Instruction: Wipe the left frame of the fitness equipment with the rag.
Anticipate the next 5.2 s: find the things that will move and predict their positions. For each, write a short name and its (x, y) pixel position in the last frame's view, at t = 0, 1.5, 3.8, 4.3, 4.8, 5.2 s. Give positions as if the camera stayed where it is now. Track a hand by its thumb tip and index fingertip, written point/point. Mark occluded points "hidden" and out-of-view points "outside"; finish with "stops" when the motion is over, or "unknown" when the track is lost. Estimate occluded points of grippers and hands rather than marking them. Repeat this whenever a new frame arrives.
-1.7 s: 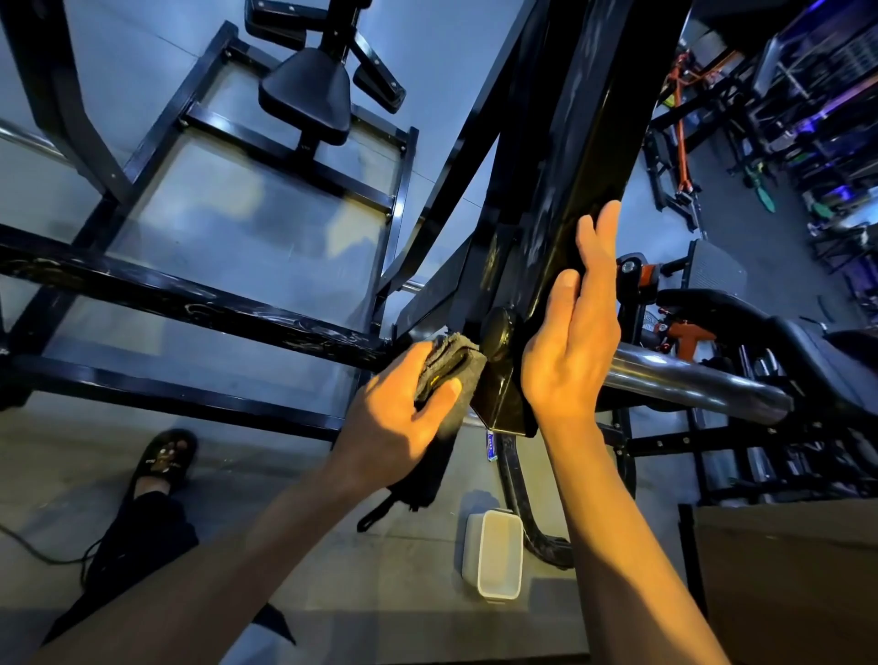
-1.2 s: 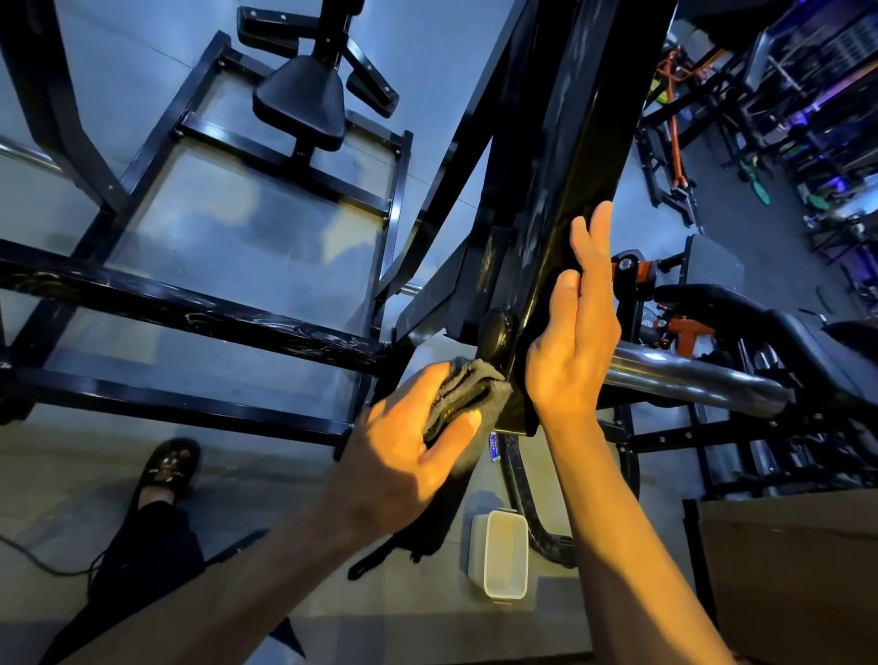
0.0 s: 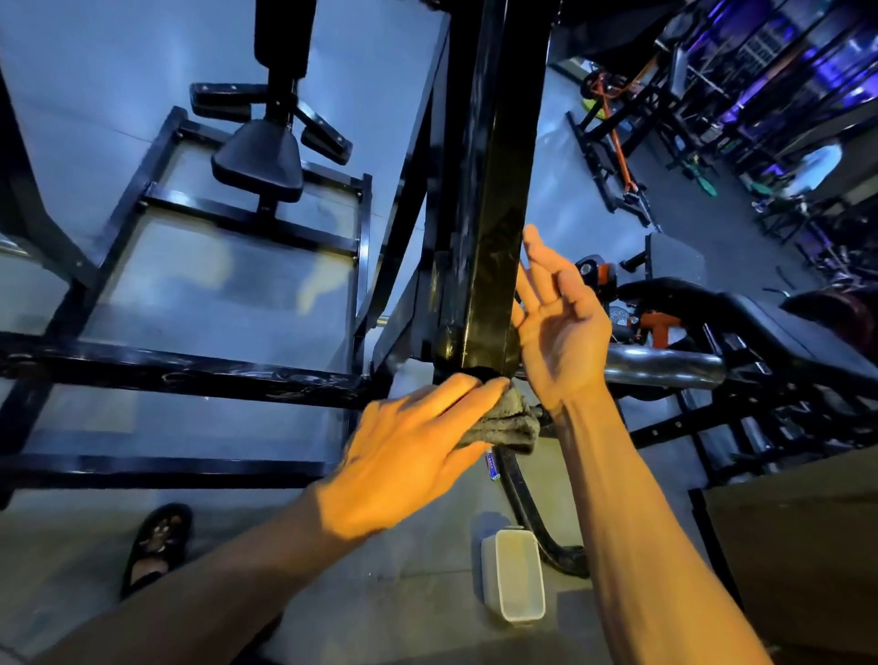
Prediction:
dark grey rag: (499, 418) (520, 296) (415, 407) (395, 331) (415, 305) (425, 300)
left hand: (484, 442)/(498, 380) (510, 315)/(516, 255) (422, 397)/(414, 389) (410, 322)/(407, 310) (426, 307)/(414, 307) (435, 303)/(437, 289)
right hand: (556, 275)/(523, 254) (593, 277)/(540, 257) unknown

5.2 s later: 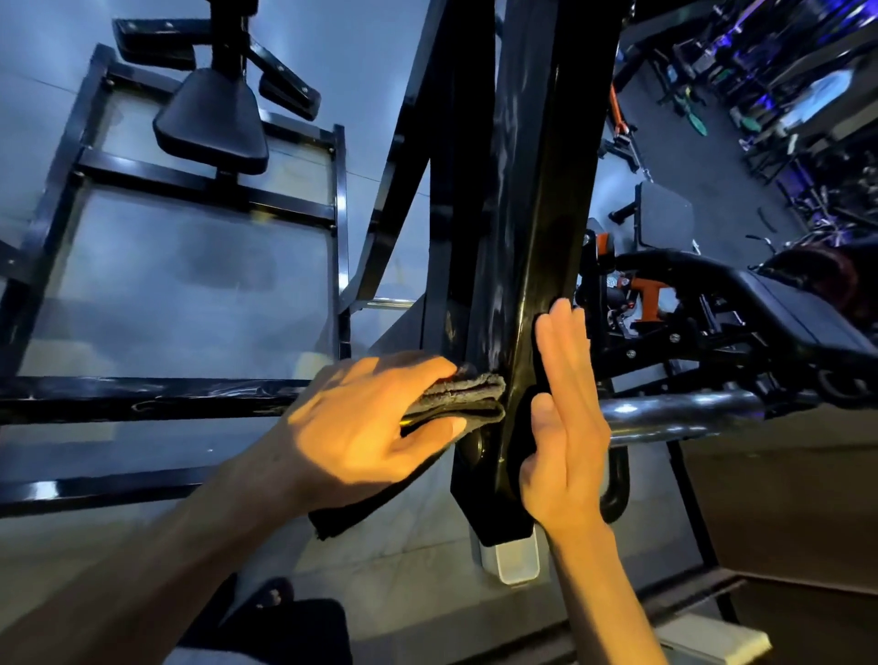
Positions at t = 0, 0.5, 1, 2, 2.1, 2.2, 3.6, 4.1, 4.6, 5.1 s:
dark grey rag: (450, 403) (464, 412) (439, 377) (458, 398) (460, 412) (455, 376) (471, 398) (458, 373) (447, 350) (456, 378)
left hand: (466, 416)/(461, 379) (485, 432)/(476, 390) (460, 384)/(449, 367) (470, 422)/(453, 373) (471, 437)/(455, 379) (476, 387)/(453, 345) (482, 416)/(460, 381) unknown

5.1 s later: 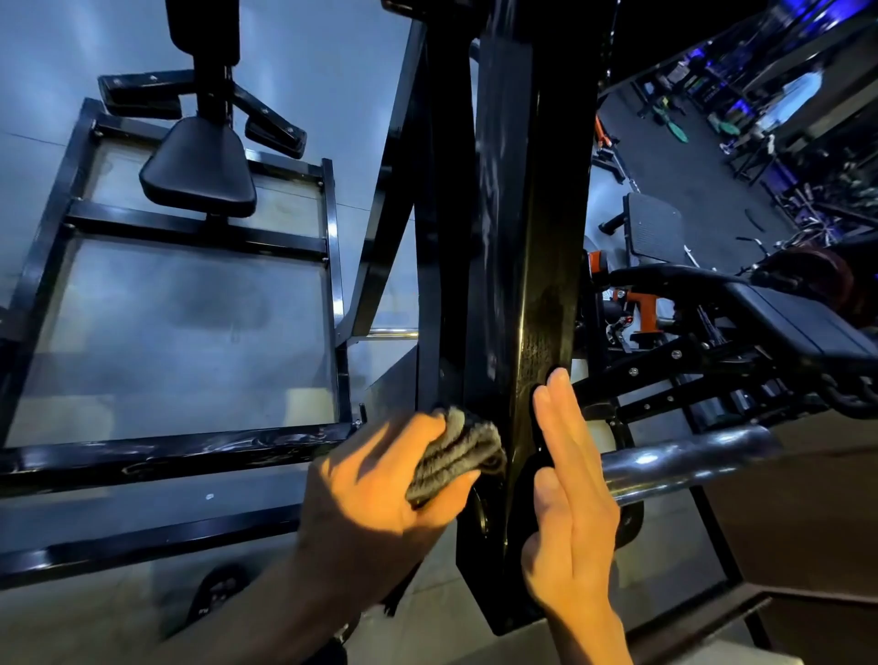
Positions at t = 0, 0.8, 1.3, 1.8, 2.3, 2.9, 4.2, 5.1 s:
dark grey rag: (456, 455) (465, 440) (475, 455) (475, 394) (480, 310) (506, 365) (458, 472) (476, 473)
left hand: (471, 466)/(442, 431) (483, 454)/(458, 416) (495, 469)/(467, 430) (508, 411)/(472, 376) (517, 331)/(475, 310) (530, 385)/(490, 349) (480, 485)/(452, 455) (500, 490)/(473, 442)

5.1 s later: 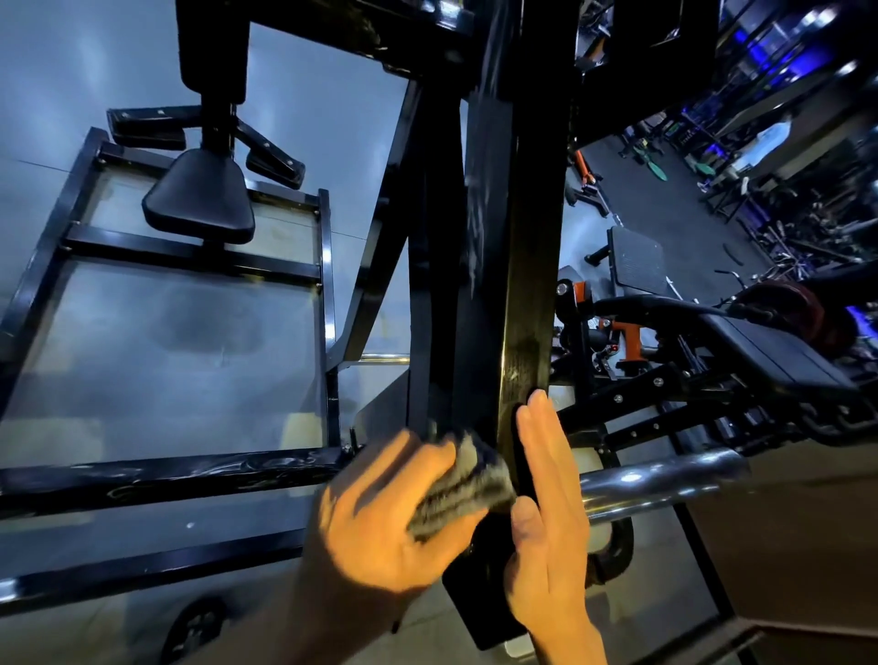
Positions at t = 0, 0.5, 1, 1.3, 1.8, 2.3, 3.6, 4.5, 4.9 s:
dark grey rag: (461, 487) (511, 416) (525, 376) (472, 416) (445, 362) (446, 318) (449, 331) (456, 293) (463, 247)
left hand: (483, 502)/(459, 458) (516, 432)/(497, 383) (519, 384)/(495, 349) (502, 429)/(471, 381) (469, 372)/(446, 342) (467, 330)/(441, 309) (473, 343)/(454, 317) (481, 310)/(462, 285) (483, 266)/(463, 243)

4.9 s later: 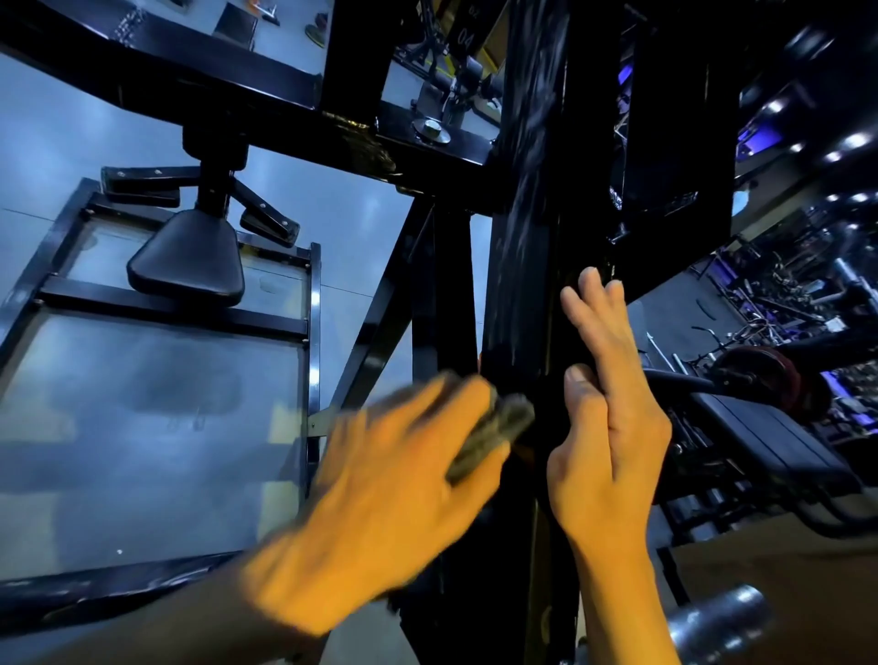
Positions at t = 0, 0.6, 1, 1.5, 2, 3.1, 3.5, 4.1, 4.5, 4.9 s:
dark grey rag: (490, 432) (469, 412) (461, 457) (467, 414) (476, 411) (561, 378) (563, 427) (506, 279) (505, 267) (508, 268)
left hand: (513, 454)/(491, 429) (505, 433)/(476, 417) (495, 482)/(468, 458) (496, 439)/(472, 416) (501, 434)/(480, 405) (575, 408)/(571, 375) (595, 440)/(585, 396) (540, 298)/(500, 285) (539, 283)/(506, 268) (536, 289)/(514, 267)
right hand: (575, 380)/(568, 303) (574, 378)/(567, 301) (574, 380)/(567, 303) (574, 378)/(567, 301) (575, 379)/(568, 299) (603, 360)/(583, 283) unknown

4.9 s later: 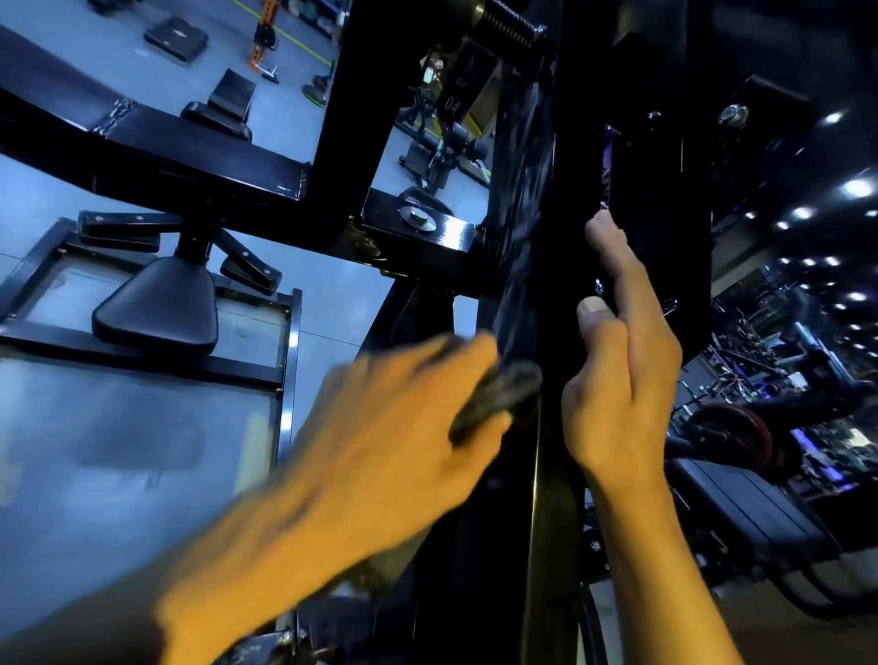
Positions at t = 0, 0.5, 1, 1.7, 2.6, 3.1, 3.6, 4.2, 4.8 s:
dark grey rag: (494, 398) (513, 314) (510, 302) (508, 342) (544, 360) (563, 327) (543, 283) (455, 448) (464, 344)
left hand: (524, 424)/(500, 396) (548, 339)/(515, 319) (543, 328)/(516, 303) (549, 372)/(518, 343) (571, 388)/(550, 362) (572, 356)/(564, 314) (566, 312)/(540, 278) (491, 485)/(462, 456) (501, 364)/(468, 353)
right hand: (588, 305)/(594, 230) (590, 300)/(591, 230) (590, 302)/(591, 232) (593, 301)/(588, 234) (594, 300)/(583, 237) (615, 307)/(590, 246) (611, 309)/(584, 251) (615, 318)/(585, 257) (613, 317)/(582, 260)

